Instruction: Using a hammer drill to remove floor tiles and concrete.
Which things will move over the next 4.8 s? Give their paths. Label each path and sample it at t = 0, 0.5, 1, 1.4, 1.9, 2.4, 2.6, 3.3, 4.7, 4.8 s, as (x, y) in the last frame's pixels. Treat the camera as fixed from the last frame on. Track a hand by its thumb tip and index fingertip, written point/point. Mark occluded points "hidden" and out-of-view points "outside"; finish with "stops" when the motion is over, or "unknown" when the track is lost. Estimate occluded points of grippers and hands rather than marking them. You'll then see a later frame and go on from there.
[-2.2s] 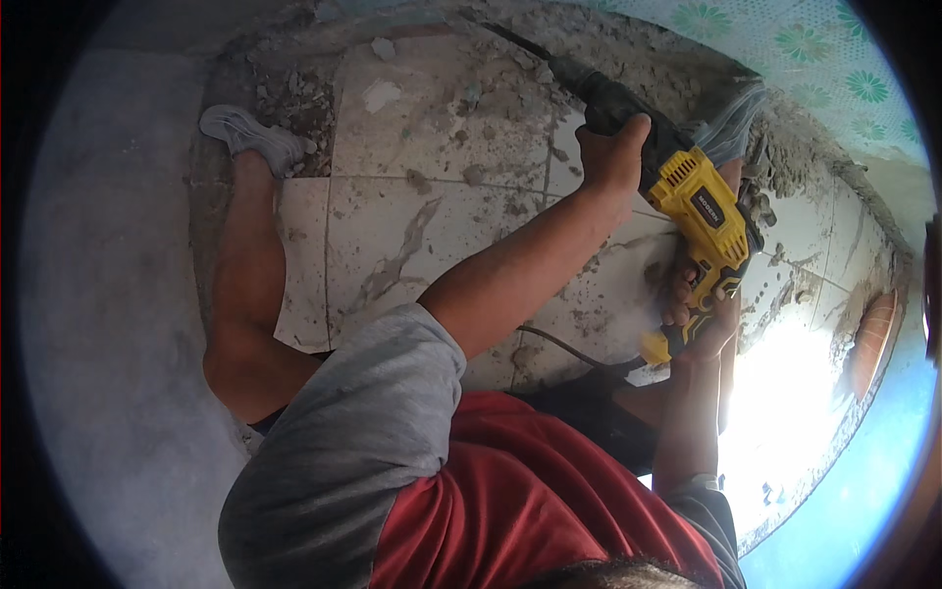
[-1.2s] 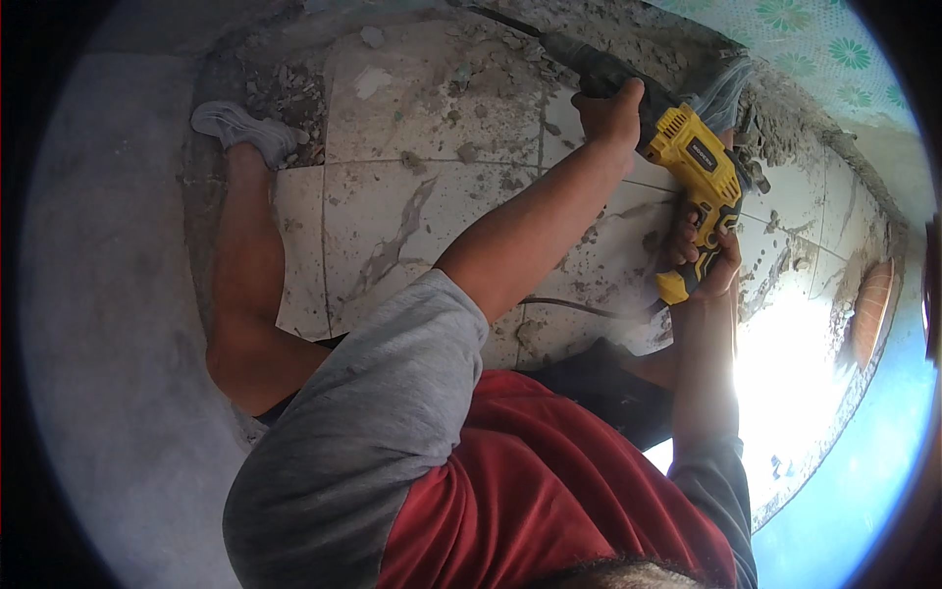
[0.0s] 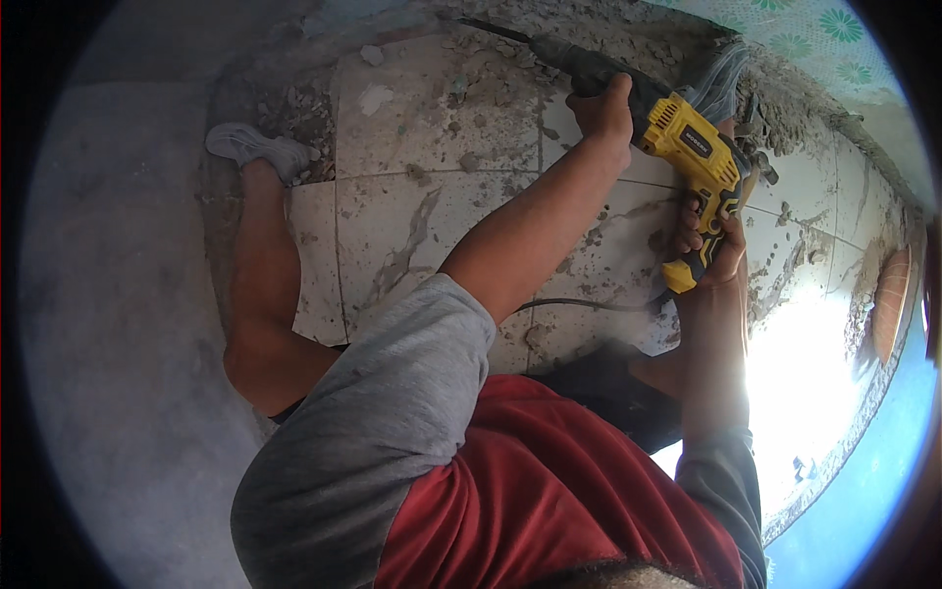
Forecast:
yellow and black hammer drill: (670, 122) (668, 120) (672, 122) (673, 106) (681, 89) (679, 85) (682, 85) (679, 79) (574, 222) (574, 208)
left hand: (624, 80)/(594, 91) (623, 80)/(588, 92) (628, 80)/(600, 91) (627, 66)/(591, 83) (633, 55)/(601, 72) (634, 52)/(608, 69) (636, 52)/(606, 72) (630, 46)/(608, 61) (507, 148)/(562, 146) (504, 132)/(559, 128)
right hand: (722, 215)/(697, 203) (724, 213)/(697, 200) (731, 222)/(703, 205) (736, 193)/(706, 183) (750, 168)/(722, 160) (748, 164)/(720, 156) (750, 161)/(723, 154) (750, 153)/(723, 150) (594, 396)/(596, 340) (593, 382)/(596, 325)

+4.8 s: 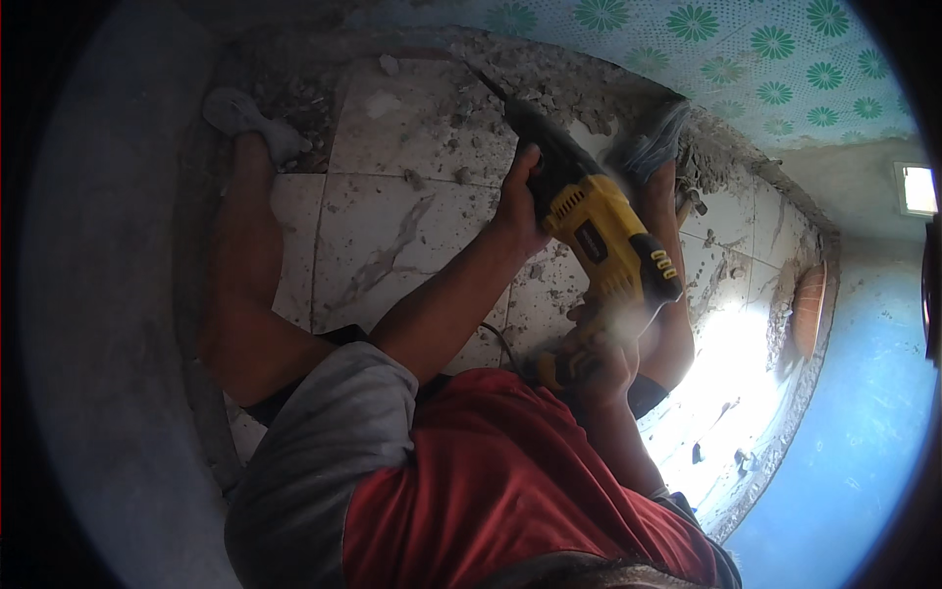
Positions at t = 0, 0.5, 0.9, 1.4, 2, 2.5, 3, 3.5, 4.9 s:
yellow and black hammer drill: (583, 206) (580, 158) (594, 141) (614, 167) (608, 189) (629, 172) (636, 160) (616, 165) (521, 262)
left hand: (532, 146)/(572, 150) (534, 108)/(577, 116) (547, 89)/(588, 98) (573, 118)/(594, 126) (573, 129)/(594, 136) (593, 120)/(593, 132) (599, 111)/(594, 124) (584, 117)/(570, 130) (461, 206)/(504, 195)
right hand: (601, 338)/(592, 301) (606, 285)/(595, 259) (632, 255)/(621, 237) (649, 274)/(631, 252) (631, 302)/(614, 273) (669, 260)/(643, 244) (676, 249)/(658, 228) (653, 251)/(631, 238) (531, 403)/(533, 361)

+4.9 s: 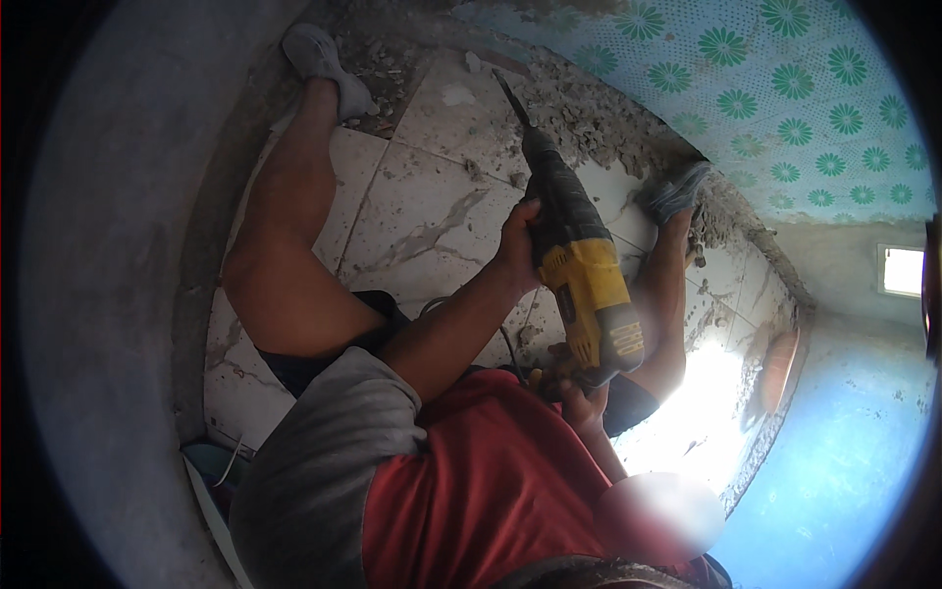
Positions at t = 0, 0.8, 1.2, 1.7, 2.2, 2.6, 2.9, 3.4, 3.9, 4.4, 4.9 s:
yellow and black hammer drill: (578, 258) (567, 260) (570, 265) (582, 272) (584, 271) (587, 273) (587, 269) (580, 211) (575, 217) (629, 241) (568, 202)
left hand: (536, 199)/(572, 200) (517, 197)/(561, 193) (526, 204)/(567, 204) (542, 214)/(578, 215) (543, 213)/(579, 218) (547, 212)/(583, 217) (550, 209)/(586, 213) (544, 155)/(581, 162) (541, 160)/(576, 168) (708, 377)/(708, 413) (694, 288)/(704, 323)
right hand: (567, 384)/(565, 350) (548, 392)/(551, 375) (547, 397)/(550, 379) (559, 393)/(557, 378) (564, 392)/(559, 375) (561, 396)/(558, 378) (562, 388)/(560, 370) (552, 330)/(553, 324) (542, 328)/(549, 311) (513, 298)/(534, 268) (495, 304)/(517, 269)

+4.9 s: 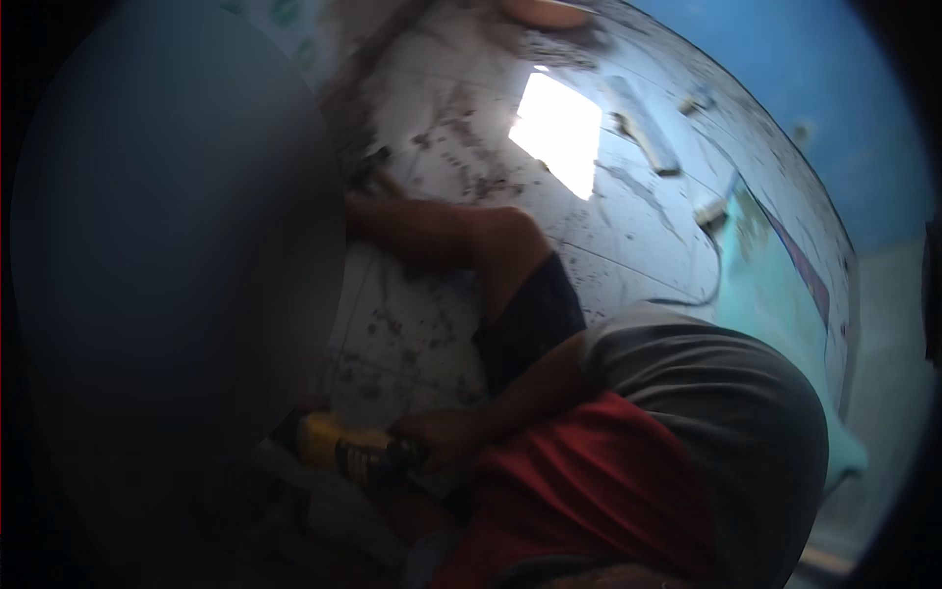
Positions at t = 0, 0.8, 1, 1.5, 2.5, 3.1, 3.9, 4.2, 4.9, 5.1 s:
yellow and black hammer drill: (319, 439) (360, 400) (358, 401) (362, 396) (352, 373) (338, 318) (316, 251) (313, 244) (348, 298) (340, 303)
left hand: (409, 221)/(457, 197) (300, 425)/(298, 371) (302, 426)/(301, 371) (302, 423)/(302, 370) (302, 398)/(305, 364) (288, 327)/(302, 317) (272, 268)/(293, 273) (274, 264)/(297, 282) (300, 307)/(310, 299) (294, 310)/(305, 304)
right hand: (422, 470)/(394, 438) (448, 424)/(439, 418) (445, 426)/(431, 420) (449, 422)/(433, 414) (454, 403)/(436, 391) (424, 330)/(403, 336) (386, 228)/(376, 250) (380, 216)/(371, 238) (433, 291)/(416, 310) (421, 296)/(404, 313)

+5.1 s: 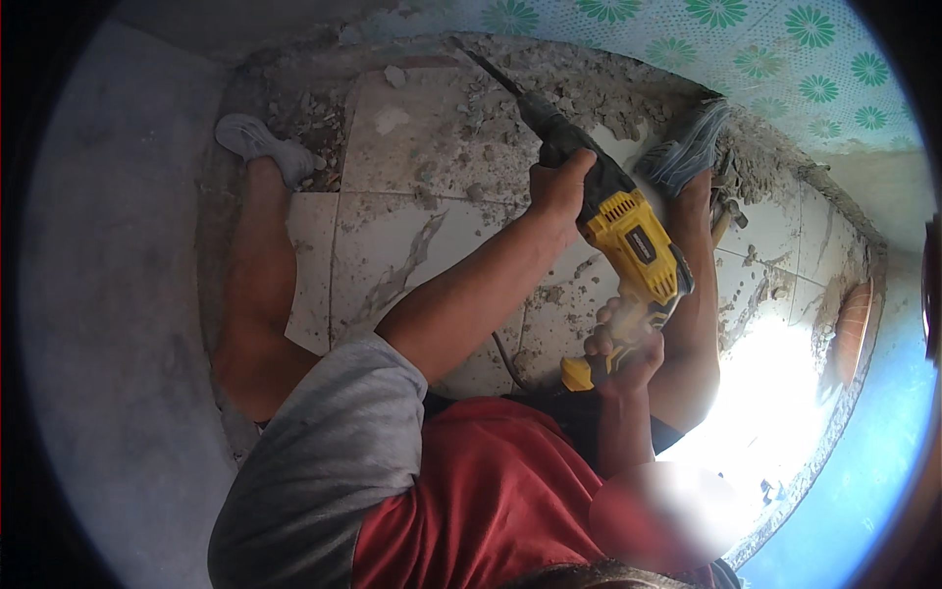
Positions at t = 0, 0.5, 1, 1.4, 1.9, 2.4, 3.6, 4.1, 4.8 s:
yellow and black hammer drill: (620, 218) (620, 206) (650, 180) (644, 185) (640, 180) (637, 174) (627, 176) (637, 169) (641, 157)
left hand: (591, 153)/(592, 160) (592, 147)/(583, 153) (608, 129)/(593, 141) (610, 135)/(577, 148) (612, 131)/(584, 144) (603, 124)/(570, 138) (593, 125)/(568, 137) (601, 120)/(573, 137) (602, 114)/(572, 128)
right hand: (656, 326)/(624, 298) (653, 308)/(626, 293) (700, 269)/(670, 256) (682, 270)/(656, 260) (680, 262)/(655, 253) (680, 255)/(656, 246) (669, 256)/(643, 246) (681, 247)/(656, 237) (692, 229)/(669, 205)

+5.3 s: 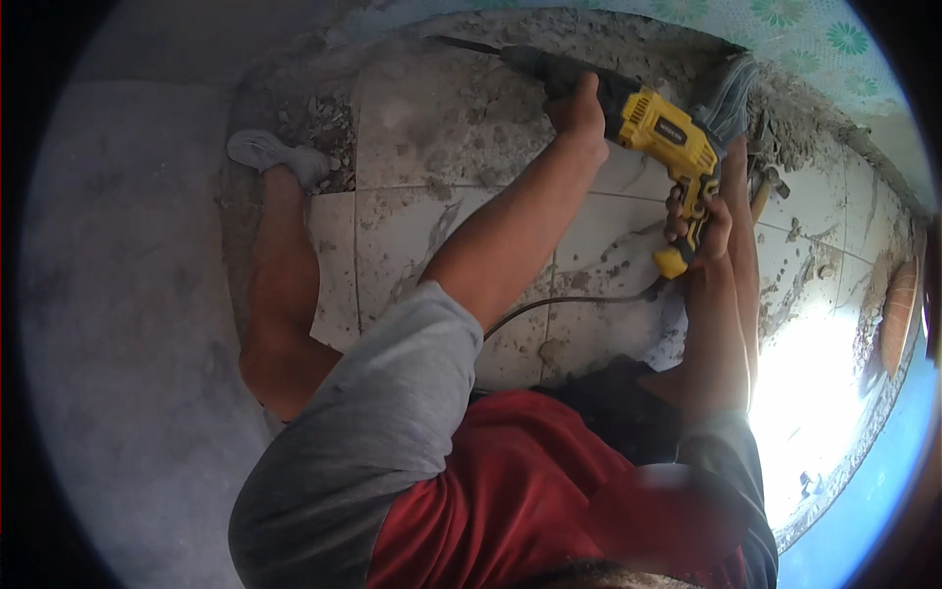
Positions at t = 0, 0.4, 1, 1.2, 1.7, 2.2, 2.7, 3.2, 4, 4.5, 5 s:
yellow and black hammer drill: (645, 118) (654, 138) (604, 176) (590, 176) (574, 184) (596, 166) (616, 141) (620, 128) (647, 85) stops
left hand: (591, 79)/(567, 98) (602, 90)/(596, 98) (555, 115)/(570, 118) (544, 114)/(559, 119) (529, 114)/(543, 123) (548, 102)/(562, 110) (560, 81)/(570, 90) (565, 73)/(571, 83) (580, 50)/(576, 64) stops
right hand: (710, 192)/(678, 183) (716, 237)/(680, 221) (652, 303)/(622, 269) (635, 302)/(610, 268) (610, 314)/(587, 285) (645, 285)/(618, 262) (685, 248)/(651, 233) (691, 238)/(658, 224) (724, 166)/(709, 140) (720, 144)/(693, 129) (719, 151)/(694, 136)

